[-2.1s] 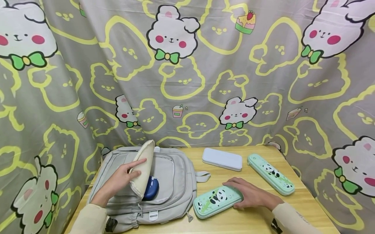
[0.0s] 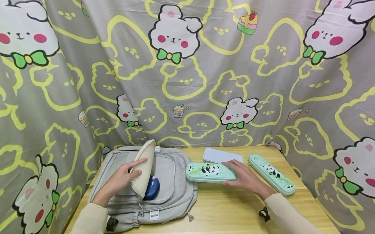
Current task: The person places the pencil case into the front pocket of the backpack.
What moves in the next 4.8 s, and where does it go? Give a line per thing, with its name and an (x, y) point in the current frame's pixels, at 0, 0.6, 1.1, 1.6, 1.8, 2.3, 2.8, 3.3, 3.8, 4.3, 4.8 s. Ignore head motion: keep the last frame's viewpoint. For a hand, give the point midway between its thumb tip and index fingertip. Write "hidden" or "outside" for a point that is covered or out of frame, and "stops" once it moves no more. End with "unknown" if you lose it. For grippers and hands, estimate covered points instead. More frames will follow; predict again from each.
mint green panda pencil case: (212, 172) (200, 168) (195, 166) (187, 165) (184, 165) (179, 165) (175, 164) (170, 164) (166, 164) (164, 165) (164, 166)
right hand: (223, 174) (211, 170) (205, 167) (197, 167) (194, 166) (190, 166) (186, 165) (181, 165) (177, 165) (174, 166) (171, 166)

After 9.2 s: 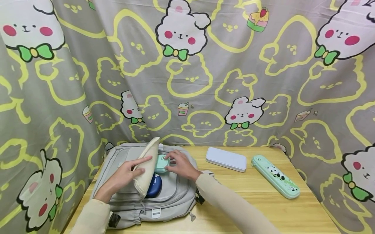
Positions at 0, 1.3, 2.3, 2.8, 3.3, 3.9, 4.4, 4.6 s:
right hand: (164, 165) (159, 166) (169, 169) (177, 168) (184, 168) (197, 165) (207, 163) (212, 162)

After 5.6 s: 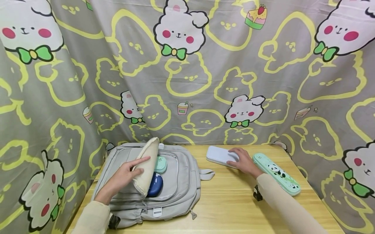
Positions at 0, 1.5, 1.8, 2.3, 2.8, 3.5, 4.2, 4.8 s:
pale blue flat pencil case: (226, 157) (227, 158) (227, 158) (227, 159) (225, 160) (216, 162) (210, 165) (201, 169)
right hand: (229, 158) (234, 161) (235, 161) (235, 162) (233, 163) (224, 165) (218, 167) (210, 171)

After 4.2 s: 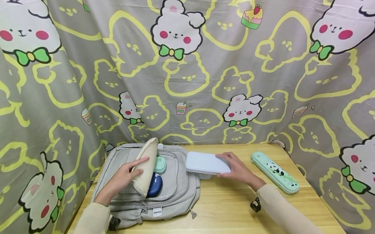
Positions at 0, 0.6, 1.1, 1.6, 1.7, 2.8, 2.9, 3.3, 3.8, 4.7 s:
pale blue flat pencil case: (209, 164) (200, 168) (193, 171) (186, 174) (185, 175) (175, 179) (174, 179) (172, 178) (169, 178) (164, 178)
right hand: (217, 167) (209, 170) (202, 174) (196, 176) (194, 177) (184, 180) (183, 181) (181, 180) (177, 180) (165, 180)

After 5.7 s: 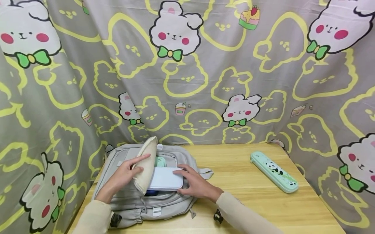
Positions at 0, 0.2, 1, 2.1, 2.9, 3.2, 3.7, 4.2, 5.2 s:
pale blue flat pencil case: (165, 179) (165, 179) (164, 178) (161, 178) (158, 177) stops
right hand: (175, 183) (176, 183) (177, 183) (168, 182) (159, 181) (159, 181) (163, 180) (163, 179) (157, 180)

